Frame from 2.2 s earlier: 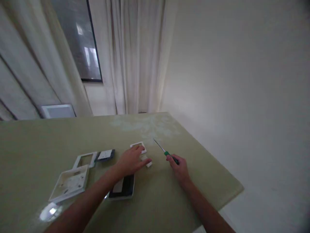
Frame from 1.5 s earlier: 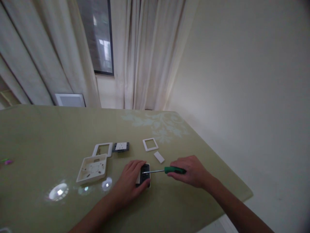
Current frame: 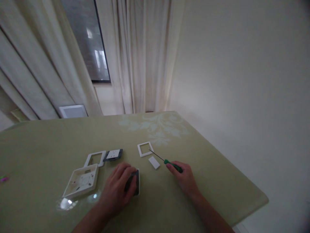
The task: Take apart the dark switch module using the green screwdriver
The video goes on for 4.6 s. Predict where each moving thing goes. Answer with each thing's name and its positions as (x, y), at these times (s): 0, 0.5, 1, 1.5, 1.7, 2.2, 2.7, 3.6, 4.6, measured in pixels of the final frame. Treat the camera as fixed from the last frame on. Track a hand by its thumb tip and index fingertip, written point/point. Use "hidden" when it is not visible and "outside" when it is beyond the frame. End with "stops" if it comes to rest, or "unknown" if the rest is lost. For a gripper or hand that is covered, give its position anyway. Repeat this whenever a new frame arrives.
green screwdriver: (167, 162) (171, 159) (168, 159) (169, 158) (155, 154) (133, 150) (132, 151) (128, 159) (130, 158)
dark switch module: (132, 183) (129, 184) (129, 184) (124, 182) (113, 178) (114, 162) (117, 160) hidden (112, 166)
white switch rocker cover: (137, 178) (144, 171) (150, 165) (150, 163) (150, 163) hidden hidden hidden hidden
white switch back box: (134, 187) (131, 187) (131, 187) (122, 184) (109, 180) (112, 159) (115, 157) hidden (111, 164)
left hand: (135, 175)/(138, 172) (155, 167)/(152, 156) (147, 169)/(152, 160) (132, 183)/(133, 168) (130, 179)/(132, 169) (127, 174)/(130, 171) (127, 176)/(130, 173) unknown
right hand: (167, 163)/(167, 168) (171, 160)/(170, 166) (168, 160)/(168, 165) (170, 160)/(171, 160) (157, 154)/(162, 149) (129, 142)/(129, 142) (129, 151)/(125, 149) (118, 162)/(127, 161) (125, 159)/(128, 158)

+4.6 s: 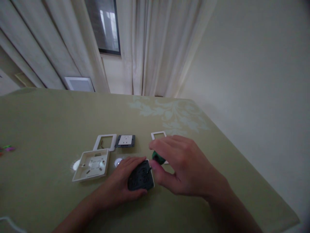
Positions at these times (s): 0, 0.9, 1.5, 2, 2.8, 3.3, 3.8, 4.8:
green screwdriver: (156, 158) (154, 168) (155, 166) (158, 160) (144, 168) (144, 167) (141, 172) (143, 165)
left hand: (142, 188)/(148, 160) (143, 188)/(148, 160) (143, 191)/(147, 160) (144, 192)/(147, 159) (147, 192)/(148, 165) (147, 193)/(149, 163) unknown
right hand: (150, 159)/(151, 157) (155, 166)/(151, 159) (158, 159)/(156, 157) (156, 155)/(159, 152) (148, 156)/(149, 161) (150, 155)/(151, 160) (148, 169)/(144, 171) (143, 166)/(141, 158)

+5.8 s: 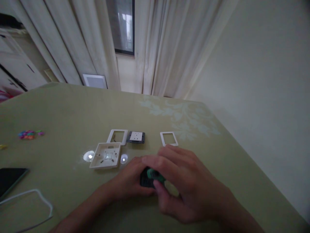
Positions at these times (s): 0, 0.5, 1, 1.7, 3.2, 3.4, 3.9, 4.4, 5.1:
green screwdriver: (152, 173) (161, 160) (155, 167) (154, 159) (157, 165) (157, 166) (155, 168) (154, 168) (159, 155)
left hand: (156, 187)/(159, 169) (155, 193)/(159, 164) (155, 189)/(158, 163) (150, 171)/(148, 174) (147, 176)/(149, 171) (147, 175)/(146, 172) (140, 173)/(145, 168) (154, 176)/(149, 169) (145, 157)/(147, 157)
right hand: (155, 178)/(149, 168) (162, 152)/(164, 155) (165, 169)/(150, 159) (147, 170)/(143, 148) (142, 176)/(140, 150) (141, 178)/(140, 148) (141, 176)/(139, 150) (141, 180)/(138, 153) (147, 164)/(148, 138)

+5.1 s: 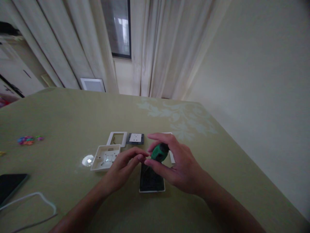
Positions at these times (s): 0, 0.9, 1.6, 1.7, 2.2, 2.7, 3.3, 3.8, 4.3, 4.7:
green screwdriver: (157, 154) (167, 150) (166, 160) (163, 162) (168, 160) (164, 156) (168, 151) (158, 160) (158, 162) (158, 162)
dark switch module: (152, 177) (151, 176) (147, 175) (148, 176) (150, 177) (149, 175) (148, 175) (147, 175) (147, 171) (148, 172)
white switch back box: (152, 181) (152, 179) (148, 179) (149, 179) (151, 181) (150, 180) (149, 179) (148, 179) (148, 176) (149, 177)
left hand: (145, 157)/(147, 158) (149, 190)/(158, 162) (146, 193)/(156, 161) (152, 186)/(159, 162) (157, 167)/(154, 172) (159, 173)/(154, 165) (146, 186)/(155, 165) (144, 190)/(152, 167) (147, 183)/(152, 162) (146, 184)/(153, 166)
right hand: (147, 163)/(147, 138) (156, 149)/(154, 136) (164, 162)/(154, 152) (165, 170)/(151, 158) (156, 165)/(153, 148) (153, 163)/(154, 150) (173, 147)/(178, 148) (159, 166)/(156, 161) stops

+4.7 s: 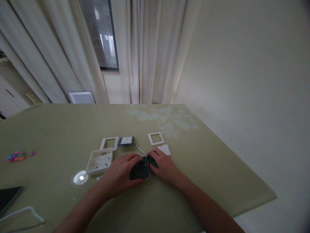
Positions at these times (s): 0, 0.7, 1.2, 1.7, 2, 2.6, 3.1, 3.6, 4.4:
green screwdriver: (149, 159) (148, 158) (147, 156) (159, 146) (163, 134) (148, 136) (149, 137) (144, 142) (143, 148)
left hand: (139, 179)/(144, 162) (138, 186)/(145, 162) (140, 183)/(145, 160) (141, 180)/(145, 157) (139, 176)/(143, 153) (140, 176)/(143, 154) (140, 176)/(143, 154) (141, 176)/(144, 155) (139, 161)/(139, 164)
right hand: (149, 164)/(146, 158) (149, 163)/(145, 158) (150, 162)/(144, 160) (158, 147)/(162, 140) (155, 131)/(159, 125) (142, 132)/(144, 128) (142, 134)/(144, 130) (142, 145)/(141, 140) (135, 155)/(130, 141)

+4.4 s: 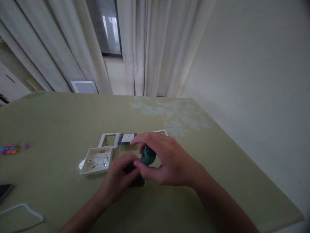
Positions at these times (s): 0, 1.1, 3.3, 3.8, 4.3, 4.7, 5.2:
green screwdriver: (147, 157) (156, 147) (151, 165) stops
dark switch module: (137, 175) (132, 173) (135, 167) (135, 170) (161, 154) (185, 138) (182, 135)
left hand: (141, 165)/(141, 168) (136, 187)/(143, 157) (131, 159)/(137, 147) (130, 158)/(134, 151) (137, 158)/(135, 150) (153, 147)/(147, 152) (168, 135)/(167, 133)
right hand: (136, 164)/(130, 147) (159, 150)/(165, 155) (125, 192)/(143, 157) (125, 194)/(144, 158) (162, 171)/(168, 144) (193, 130)/(184, 133) (190, 130)/(186, 133)

